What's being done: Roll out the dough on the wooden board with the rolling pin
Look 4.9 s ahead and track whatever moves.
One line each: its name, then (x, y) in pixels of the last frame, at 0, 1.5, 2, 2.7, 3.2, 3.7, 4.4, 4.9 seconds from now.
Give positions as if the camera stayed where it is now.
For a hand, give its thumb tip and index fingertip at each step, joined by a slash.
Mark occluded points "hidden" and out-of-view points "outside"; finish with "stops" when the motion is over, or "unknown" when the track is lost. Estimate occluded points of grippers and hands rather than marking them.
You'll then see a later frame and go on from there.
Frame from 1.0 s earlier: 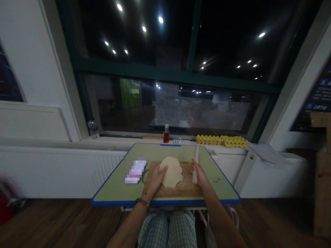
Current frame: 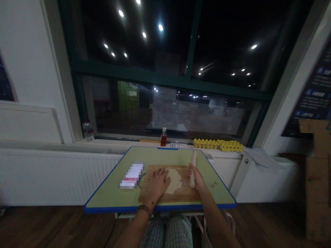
wooden rolling pin: (193, 169) (193, 169) (191, 167) (168, 179) (168, 178) (168, 175) (167, 175) (167, 179)
left hand: (167, 177)/(167, 171) (178, 186)/(173, 175) (174, 183)/(173, 177) (163, 172)/(161, 164) (169, 172)/(166, 163) (169, 173)/(167, 163) (165, 172)/(163, 164) (165, 172)/(164, 166)
right hand: (190, 164)/(191, 168) (189, 165)/(190, 168) (189, 164)/(188, 167) (170, 182)/(166, 177) (168, 176)/(164, 170) (167, 173)/(165, 164) (167, 168)/(166, 164) (169, 178)/(166, 172)

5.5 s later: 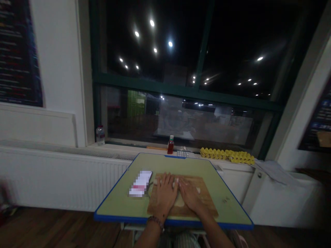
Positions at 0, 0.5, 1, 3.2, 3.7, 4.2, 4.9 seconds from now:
wooden rolling pin: (177, 187) (177, 184) (177, 182) stops
left hand: (177, 182)/(174, 177) (177, 182)/(175, 178) (178, 180)/(176, 179) (168, 174)/(166, 176) (168, 171)/(166, 177) stops
right hand: (180, 186)/(177, 179) (181, 179)/(178, 174) (179, 177)/(178, 174) unknown

